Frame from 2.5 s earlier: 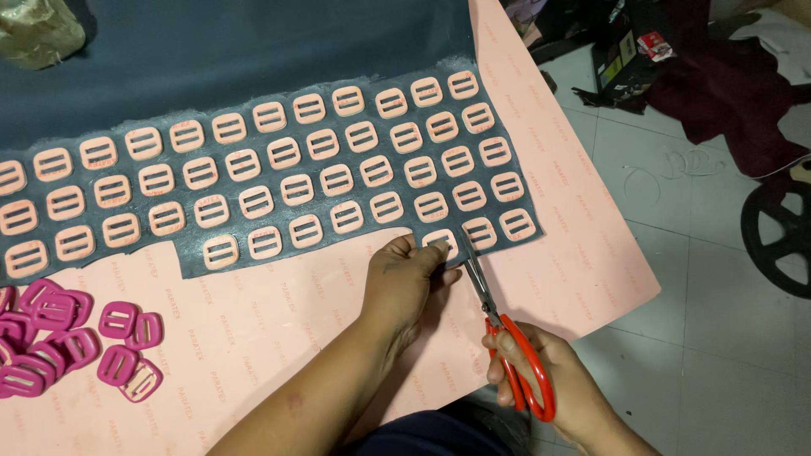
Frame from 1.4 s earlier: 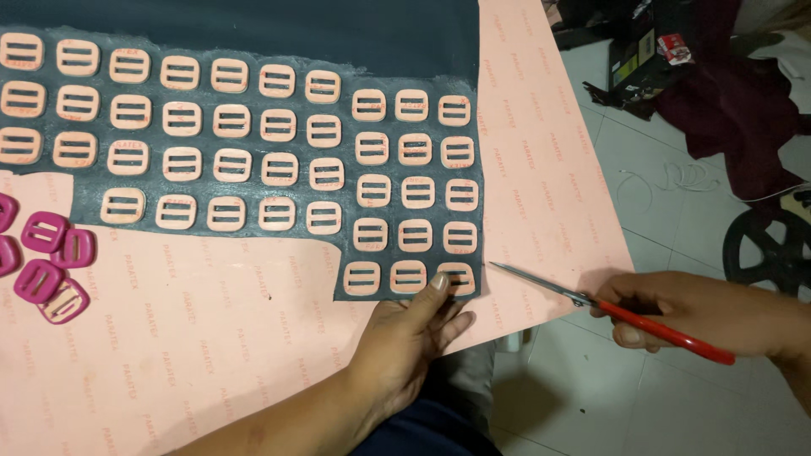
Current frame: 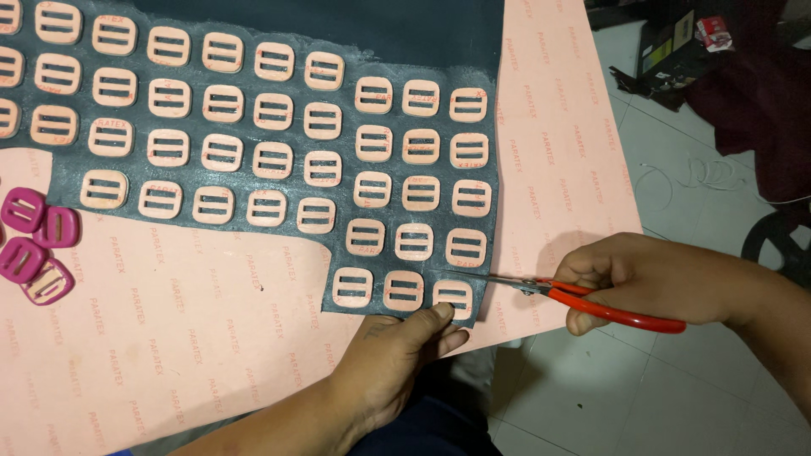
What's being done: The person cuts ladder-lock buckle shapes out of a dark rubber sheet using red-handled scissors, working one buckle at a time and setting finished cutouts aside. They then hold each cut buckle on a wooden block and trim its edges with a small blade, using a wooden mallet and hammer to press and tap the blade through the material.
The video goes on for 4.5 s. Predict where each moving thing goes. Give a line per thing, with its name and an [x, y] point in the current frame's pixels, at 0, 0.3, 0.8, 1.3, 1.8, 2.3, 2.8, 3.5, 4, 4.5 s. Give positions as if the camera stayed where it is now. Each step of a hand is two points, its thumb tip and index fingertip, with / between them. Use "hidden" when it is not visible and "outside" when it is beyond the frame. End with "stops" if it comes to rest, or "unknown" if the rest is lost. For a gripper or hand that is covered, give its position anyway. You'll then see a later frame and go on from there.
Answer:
red-handled scissors: [553, 290] [572, 285] [577, 263] [561, 261] [566, 260] [527, 254] [507, 256] [469, 260] [447, 260] [503, 34]
dark rubber sheet with rows of buckles: [222, 61] [220, 43] [217, 12] [203, 3] [204, 6] [202, 10] [208, 28] [211, 43] [206, 58] [174, 35]
pale pink buckle on dark rubber backing: [352, 288] [361, 284] [368, 271] [365, 271] [363, 268] [363, 271] [363, 273] [361, 277] [352, 286] [225, 304]
pale pink buckle on dark rubber backing: [403, 290] [413, 288] [425, 275] [424, 275] [424, 271] [419, 277] [417, 278] [412, 284] [399, 298] [279, 311]
pale pink buckle on dark rubber backing: [452, 299] [467, 297] [482, 283] [484, 283] [486, 276] [480, 283] [470, 282] [456, 286] [445, 307] [330, 316]
left hand: [444, 308]/[456, 294] [458, 305]/[472, 292] [474, 295]/[486, 285] [480, 301]/[489, 287] [414, 285]/[438, 283] [413, 284]/[430, 284] [409, 288]/[425, 290] [405, 295]/[421, 292] [390, 305]/[403, 305] [266, 326]/[286, 301]
right hand: [560, 330]/[589, 322] [592, 327]/[605, 314] [581, 302]/[602, 292] [566, 277]/[588, 293] [567, 288]/[589, 291] [544, 288]/[562, 285] [511, 276]/[532, 284] [467, 288]/[500, 290] [453, 288]/[480, 284] [476, 75]/[524, 67]

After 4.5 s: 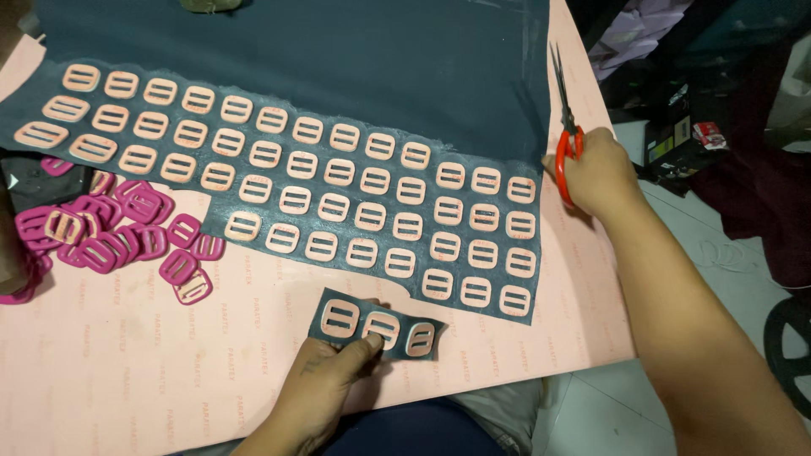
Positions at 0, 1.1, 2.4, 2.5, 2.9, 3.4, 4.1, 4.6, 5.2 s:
red-handled scissors: [569, 134] outside [375, 223] [357, 267] [314, 321] [294, 307] [298, 309] [299, 315] [290, 310]
dark rubber sheet with rows of buckles: [332, 114] [332, 52] [330, 98] stops
pale pink buckle on dark rubber backing: [340, 318] [265, 262] [259, 284] [249, 279] [231, 267] [236, 270] [240, 278] [240, 283] [241, 289]
pale pink buckle on dark rubber backing: [380, 329] [300, 253] [272, 270] [265, 267] [244, 251] [249, 250] [252, 257] [252, 265] [253, 272]
pale pink buckle on dark rubber backing: [421, 338] [337, 243] [294, 254] [291, 254] [264, 238] [266, 235] [270, 243] [270, 252] [268, 258]
left hand: [373, 339]/[383, 323] [302, 251]/[301, 247] [260, 279]/[260, 263] [246, 272]/[242, 257] [228, 263]/[227, 255] [231, 269]/[232, 263] [235, 275]/[239, 269] [234, 281]/[238, 275] [236, 286]/[236, 280]
right hand: [545, 161]/[583, 158] outside [358, 256]/[375, 241] [350, 289]/[350, 281] [317, 315]/[319, 344] [287, 311]/[296, 334] [291, 316]/[302, 335] [294, 324]/[300, 340] [292, 312]/[294, 336]

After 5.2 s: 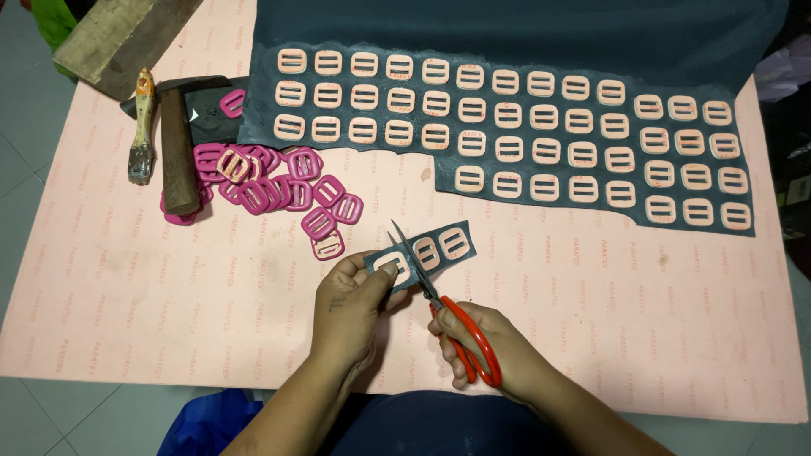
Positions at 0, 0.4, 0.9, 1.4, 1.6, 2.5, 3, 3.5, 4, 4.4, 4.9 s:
red-handled scissors: [438, 305] [436, 303] [426, 326] [496, 380] [499, 333] [499, 343] [516, 329] [500, 342] [503, 345] [509, 344] [515, 356]
pale pink buckle on dark rubber backing: [392, 269] [388, 268] [405, 237] [390, 254] [416, 282] [444, 303] [444, 299] [457, 298] [453, 296] [449, 287] [459, 273]
pale pink buckle on dark rubber backing: [426, 253] [420, 253] [404, 294] stops
pale pink buckle on dark rubber backing: [455, 242] [448, 242] [428, 262] stops
left hand: [389, 264]/[386, 257] [386, 266]/[386, 261] [399, 233]/[401, 232] [392, 250]/[386, 241] [419, 282]/[419, 262] [442, 304]/[434, 276] [448, 305]/[448, 263] [460, 303]/[443, 260] [456, 302]/[442, 258] [451, 293]/[440, 253] [459, 276]/[463, 249]
right hand: [444, 309]/[434, 337] [442, 306]/[432, 335] [421, 332]/[438, 359] [496, 408]/[485, 393] [500, 358]/[475, 333] [501, 363]/[485, 353] [552, 339]/[484, 340] [489, 360]/[477, 335] [497, 359]/[480, 340] [506, 369]/[494, 350] [514, 376]/[498, 360]

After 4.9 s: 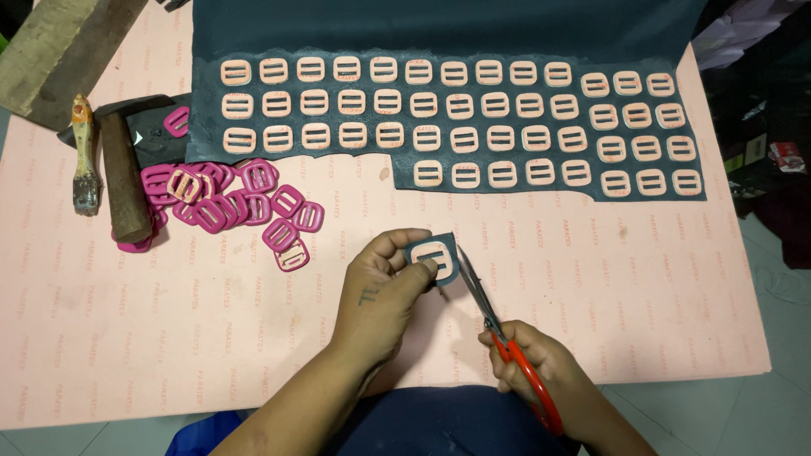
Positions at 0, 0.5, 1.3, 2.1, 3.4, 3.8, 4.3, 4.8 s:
red-handled scissors: [502, 339] [499, 324] [502, 321] [530, 322] [551, 317] [577, 306] [542, 324] [495, 374]
pale pink buckle on dark rubber backing: [432, 261] [452, 271] [451, 272] [452, 273] [438, 288] [376, 212] [368, 206] [368, 206]
small dark rubber scrap: hidden hidden hidden [499, 266] [500, 274] [543, 246] [500, 273] [364, 290]
left hand: [431, 264]/[433, 236] [452, 280]/[436, 240] [449, 277]/[431, 234] [451, 279]/[454, 251] [434, 297]/[431, 240] [366, 226]/[369, 212] [458, 278]/[432, 211] [427, 332]/[426, 307]
right hand: [502, 360]/[485, 346] [500, 339]/[474, 327] [497, 337]/[481, 326] [521, 346]/[514, 332] [550, 340]/[544, 325] [568, 320]/[556, 317] [576, 344]/[515, 343] [542, 385]/[481, 394]

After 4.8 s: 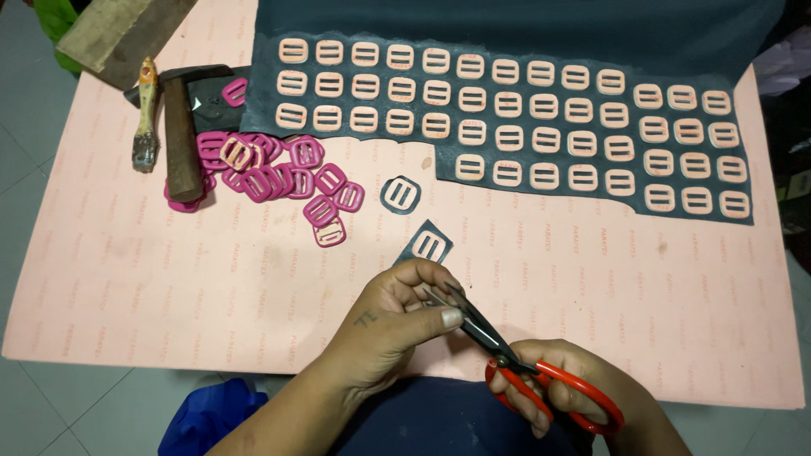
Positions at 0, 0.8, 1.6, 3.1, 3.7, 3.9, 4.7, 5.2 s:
red-handled scissors: [512, 364] [509, 339] [510, 322] [487, 311] [488, 310] [493, 316] [464, 308] [483, 360]
pale pink buckle on dark rubber backing: [408, 275] [408, 275] [408, 273] [427, 257] [426, 257] [424, 253] [399, 269] [399, 269]
pale pink buckle on dark rubber backing: [430, 247] [430, 247] [428, 241] [467, 233] [458, 233] [461, 230] [431, 266] [411, 322]
small dark rubber scrap: [389, 269] [176, 271] [157, 288] stops
left hand: [452, 312]/[452, 289] [165, 280]/[136, 278] [426, 287]/[396, 242] [431, 254]/[433, 244] [427, 255]/[431, 241] [426, 251]/[426, 238] [404, 261]/[403, 252] [392, 260]/[399, 255]
right hand: [560, 377]/[494, 383] [507, 365]/[497, 354] [506, 344]/[495, 332] [483, 334]/[473, 320] [488, 332]/[478, 324] [489, 330]/[476, 321] [459, 332]/[478, 343] [516, 384]/[530, 369]

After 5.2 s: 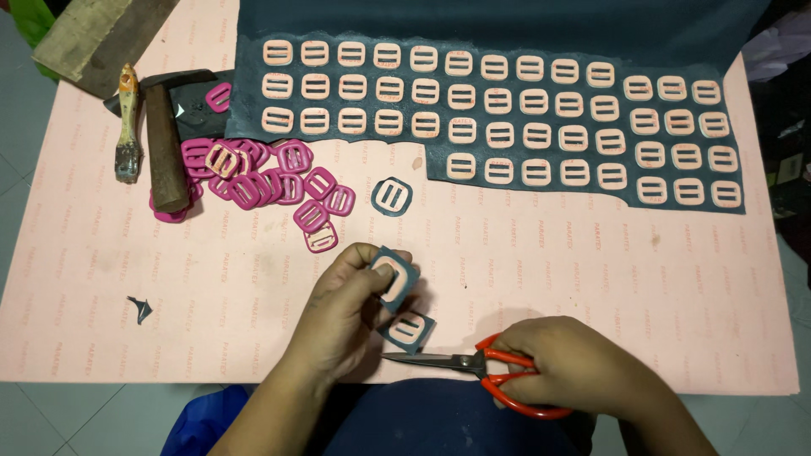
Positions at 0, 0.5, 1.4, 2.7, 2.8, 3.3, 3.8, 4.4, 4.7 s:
red-handled scissors: [482, 365] [494, 300] [473, 296] [489, 323] stops
pale pink buckle on dark rubber backing: [392, 279] [405, 290] [459, 330] [439, 288] [441, 288] [441, 286] [432, 278] [442, 288] [443, 291]
pale pink buckle on dark rubber backing: [408, 329] [460, 218] [439, 276] hidden hidden hidden [452, 303] hidden hidden
left hand: [385, 268]/[392, 263] [402, 281]/[405, 277] [455, 324]/[458, 310] [445, 291]/[429, 249] [446, 291]/[430, 251] [445, 288]/[430, 249] [433, 281]/[425, 258] [440, 297]/[435, 258] [440, 297]/[434, 259]
right hand: [516, 388]/[530, 371] [531, 301]/[478, 329] [489, 342]/[498, 300] [489, 359]/[473, 327] [488, 358]/[474, 327] [489, 354]/[471, 325] [494, 361]/[476, 332] [486, 358]/[476, 330] [492, 353]/[479, 329]

